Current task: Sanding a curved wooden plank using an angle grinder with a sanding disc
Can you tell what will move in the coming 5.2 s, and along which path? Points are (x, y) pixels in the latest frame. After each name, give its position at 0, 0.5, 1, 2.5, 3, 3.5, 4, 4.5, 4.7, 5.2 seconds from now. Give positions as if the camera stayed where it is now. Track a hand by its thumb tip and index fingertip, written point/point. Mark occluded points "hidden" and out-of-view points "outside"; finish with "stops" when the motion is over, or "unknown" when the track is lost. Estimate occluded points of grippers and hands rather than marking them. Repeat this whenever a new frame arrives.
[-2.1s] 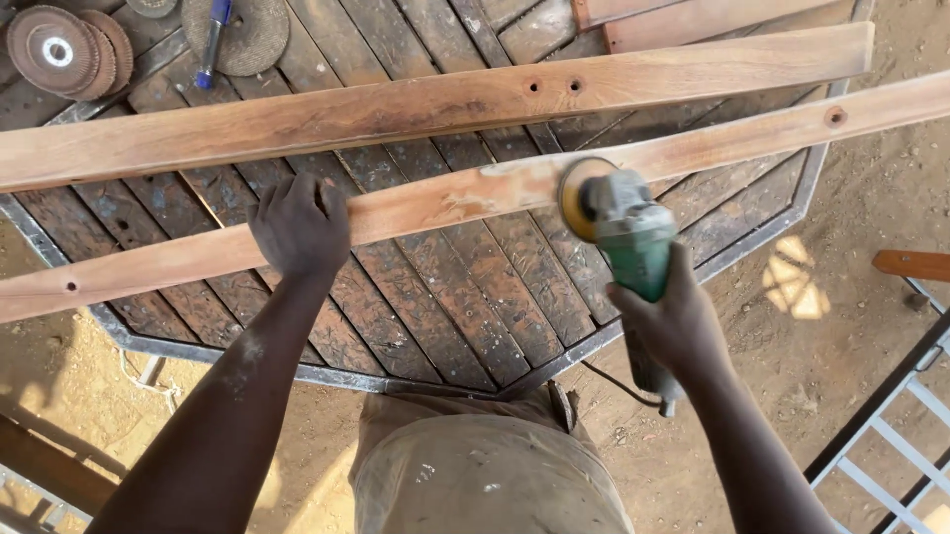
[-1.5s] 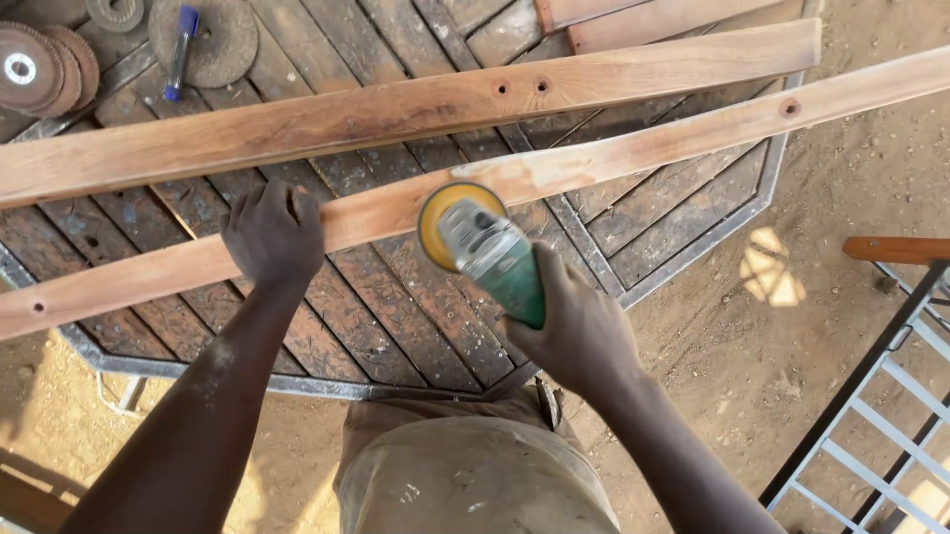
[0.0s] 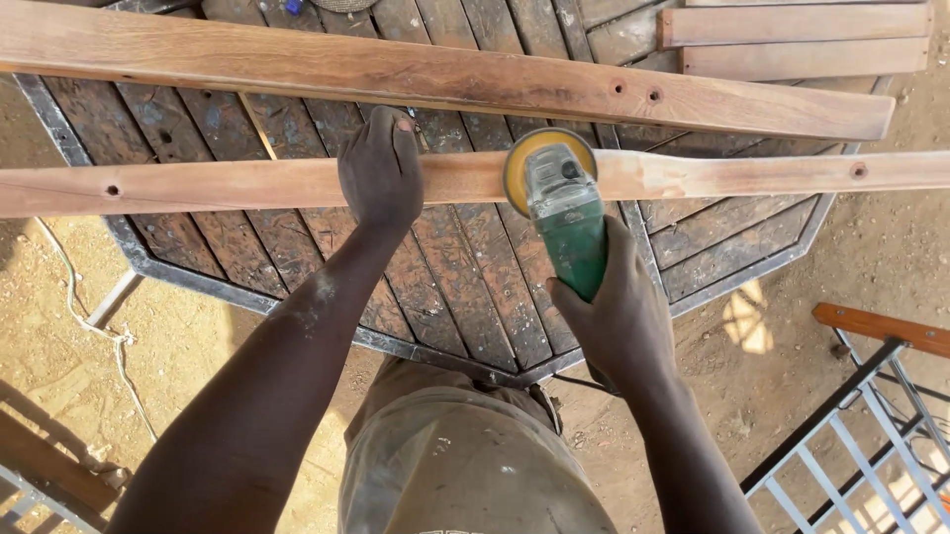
green angle grinder with yellow sanding disc: (570, 230) (521, 232) (665, 245) (611, 213) (666, 212) (724, 240) (584, 208) (722, 227) (730, 244) (685, 341)
long narrow curved wooden plank: (497, 175) (471, 167) (475, 173) (499, 173) (508, 171) (514, 172) (512, 177) (518, 176) (519, 177) (624, 174)
left hand: (396, 123)/(406, 134) (357, 99)/(374, 99) (396, 130)/(388, 139) (392, 117)/(383, 140) (392, 117)/(386, 140) (393, 127)/(386, 142) (392, 117)/(389, 136) (392, 123)/(388, 137) (395, 122)/(387, 140) (543, 191)/(567, 153)
right hand: (548, 283)/(605, 216) (493, 287)/(563, 228) (616, 256)/(680, 250) (594, 266)/(644, 202) (636, 243)/(689, 207) (707, 252)/(723, 253) (576, 269)/(619, 198) (687, 233)/(733, 221) (696, 255)/(739, 249) (654, 356)/(665, 363)

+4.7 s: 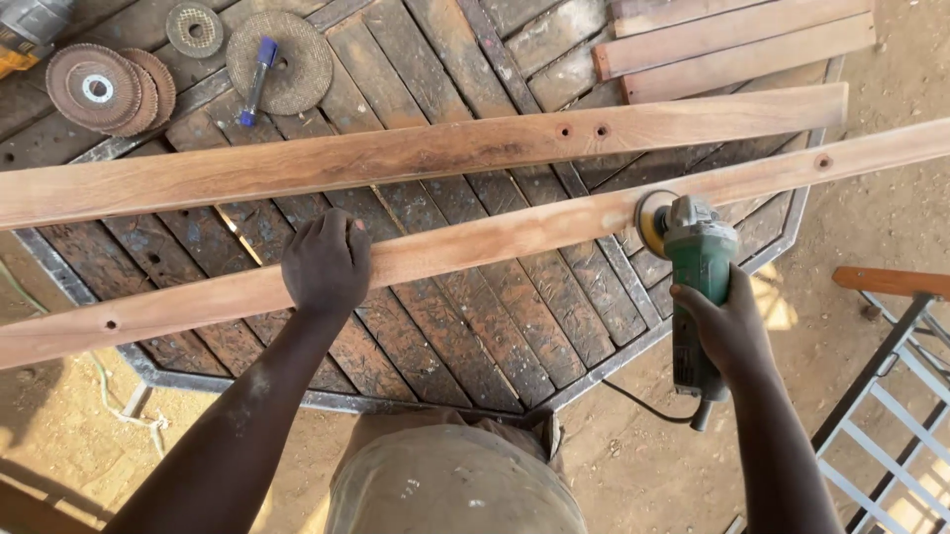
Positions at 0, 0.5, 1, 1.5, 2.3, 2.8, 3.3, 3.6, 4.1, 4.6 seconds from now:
green angle grinder with yellow sanding disc: (698, 270) (668, 376) (567, 382) (472, 359) (647, 318) (472, 357) (665, 306) (546, 319) (627, 339) (499, 375)
long narrow curved wooden plank: (482, 240) (583, 217) (442, 302) (428, 301) (422, 301) (411, 303) (412, 296) (409, 296) (416, 301) (422, 299)
left hand: (354, 217)/(352, 232) (510, 246)/(524, 207) (360, 323)/(341, 296) (298, 266)/(281, 284) (295, 264)/(282, 284) (294, 265)/(280, 287) (296, 260)/(281, 277) (294, 260)/(281, 277) (286, 264)/(279, 288) (291, 265)/(282, 285)
right hand: (664, 288)/(710, 271) (640, 396)/(653, 399) (538, 419)/(563, 401) (447, 411)/(492, 366) (606, 345)/(660, 340) (450, 398)/(497, 352) (623, 334)/(681, 324) (513, 354)/(568, 325) (589, 373)/(646, 356) (474, 421)/(525, 378)

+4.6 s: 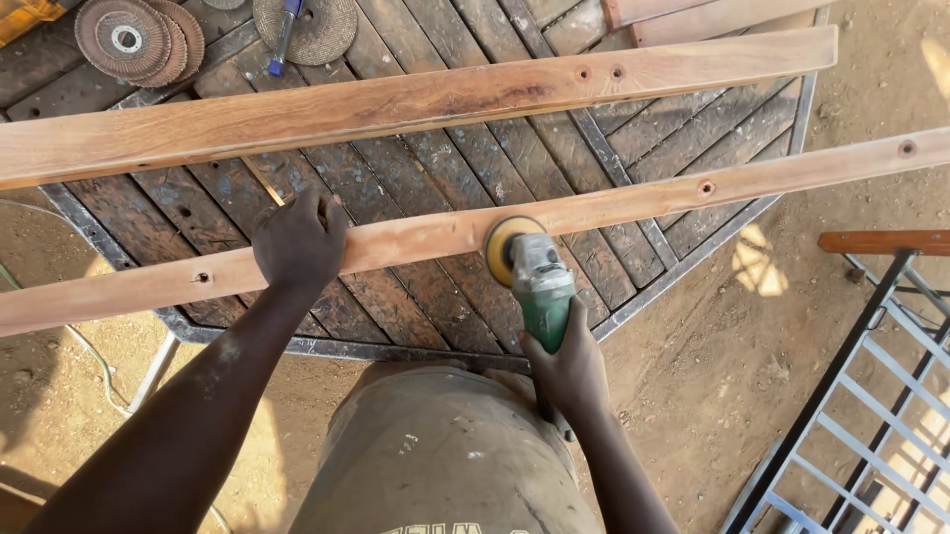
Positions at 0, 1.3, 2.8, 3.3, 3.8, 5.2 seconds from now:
green angle grinder with yellow sanding disc: (542, 294) (693, 252) (611, 264) (593, 241) (741, 224) (516, 233)
right hand: (522, 337)/(566, 298) (650, 284)/(717, 269) (587, 302)/(638, 271) (566, 280)/(619, 243) (706, 245)/(764, 241) (501, 277)/(541, 236)

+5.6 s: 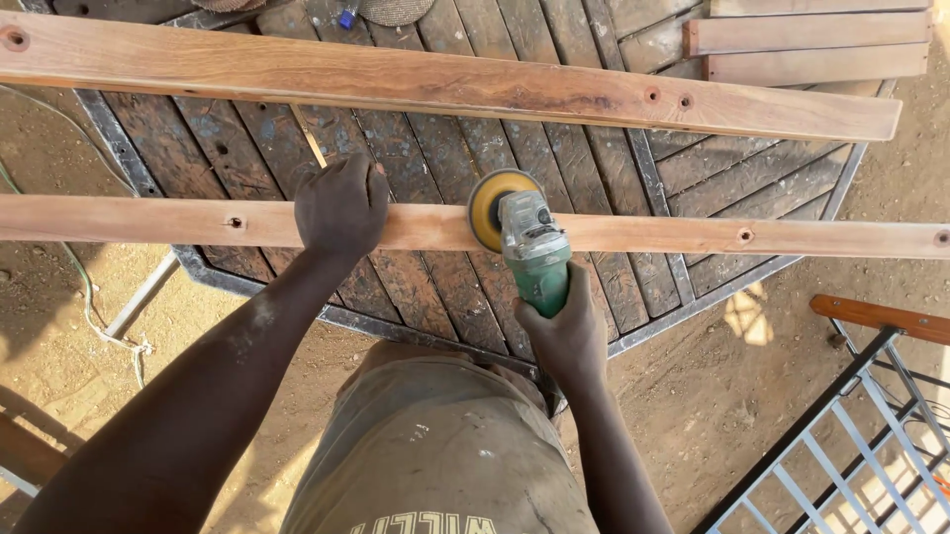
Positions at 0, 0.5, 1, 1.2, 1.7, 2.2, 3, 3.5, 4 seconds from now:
green angle grinder with yellow sanding disc: (534, 258) (530, 256) (528, 263) (505, 267) (547, 282) (521, 291) (546, 306) (513, 284) (576, 265)
left hand: (375, 165)/(370, 183) (370, 158)/(367, 174) (373, 161)/(366, 173) (366, 156)/(367, 170) (368, 159)/(361, 172) (374, 160)/(363, 174) (369, 160)/(361, 178) (373, 163)/(364, 179) (317, 177)/(295, 186)
right hand: (514, 303)/(556, 267) (504, 305)/(555, 264) (501, 313)/(551, 270) (488, 316)/(536, 270) (521, 325)/(569, 286) (504, 340)/(547, 297) (529, 350)/(570, 309) (502, 329)/(541, 276) (543, 291)/(591, 271)

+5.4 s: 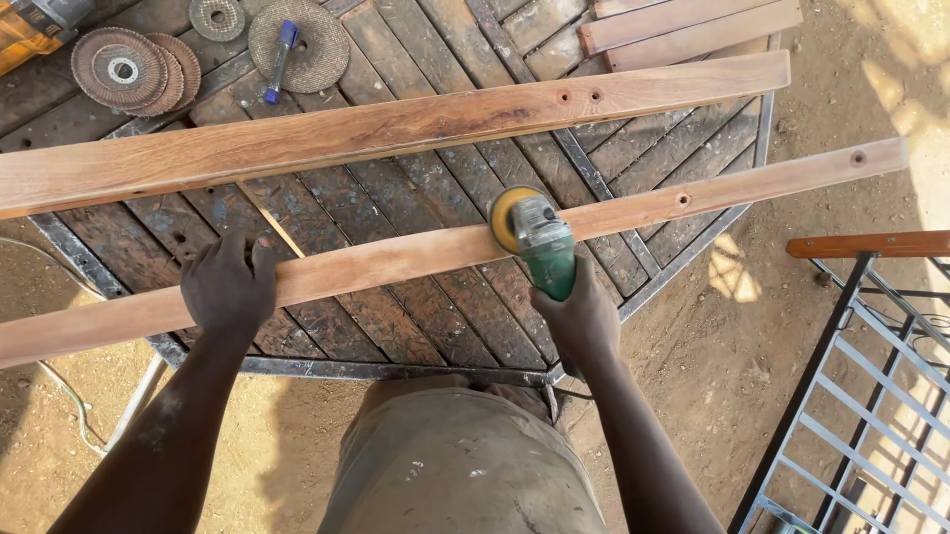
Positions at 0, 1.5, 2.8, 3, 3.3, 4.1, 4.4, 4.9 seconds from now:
green angle grinder with yellow sanding disc: (545, 252) (651, 216) (823, 215) (899, 213) (727, 247) (788, 231) (682, 237) (916, 187)
long narrow curved wooden plank: (442, 249) (468, 244) (459, 246) (460, 245) (462, 246) (457, 247) (459, 245) (464, 245)
left hand: (262, 240)/(252, 255) (473, 206)/(445, 223) (457, 219)/(440, 233) (458, 218)/(441, 233) (458, 215)/(440, 233) (465, 215)/(445, 228) (465, 214)/(446, 228) (462, 214)/(454, 231)
right hand: (530, 293)/(567, 265) (665, 261)/(678, 211) (805, 258)/(838, 234) (869, 242)/(904, 233) (725, 294)/(748, 257) (761, 268)/(802, 259) (693, 276)/(706, 226) (881, 213)/(930, 209)

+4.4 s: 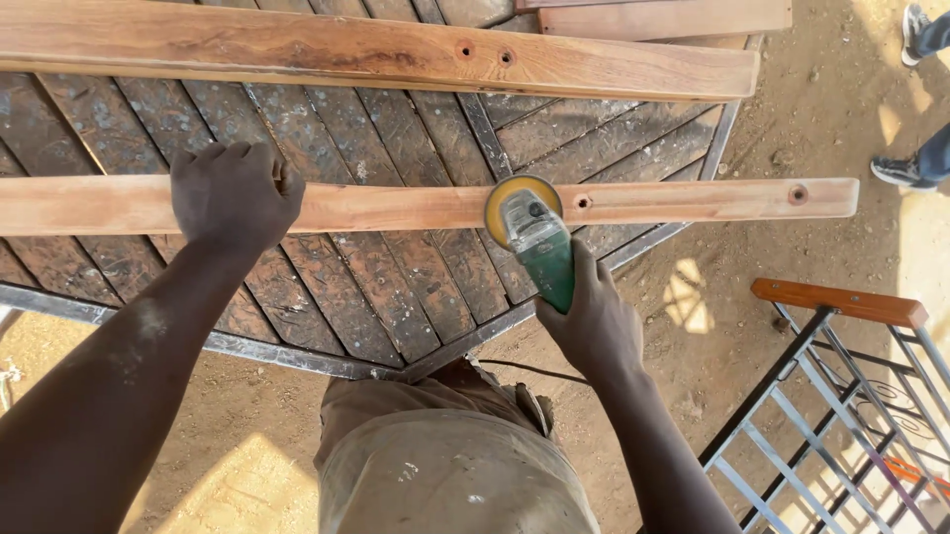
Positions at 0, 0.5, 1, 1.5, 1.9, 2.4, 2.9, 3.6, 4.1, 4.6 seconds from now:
green angle grinder with yellow sanding disc: (542, 249) (837, 245) (874, 286) (750, 215) (490, 223) (695, 242) (484, 234) (431, 241) (644, 261) (488, 246)
long narrow curved wooden plank: (279, 206) (280, 208) (283, 208) (289, 210) (284, 206) (256, 203) (251, 204) (246, 204) (238, 201) (246, 202)
right hand: (541, 299)/(575, 242) (791, 268)/(847, 275) (836, 281)/(889, 291) (711, 246)/(766, 242) (493, 277)/(526, 212) (650, 266)/(715, 261) (458, 285)/(517, 243) (406, 289)/(468, 235) (594, 283)/(660, 284) (464, 297)/(521, 256)

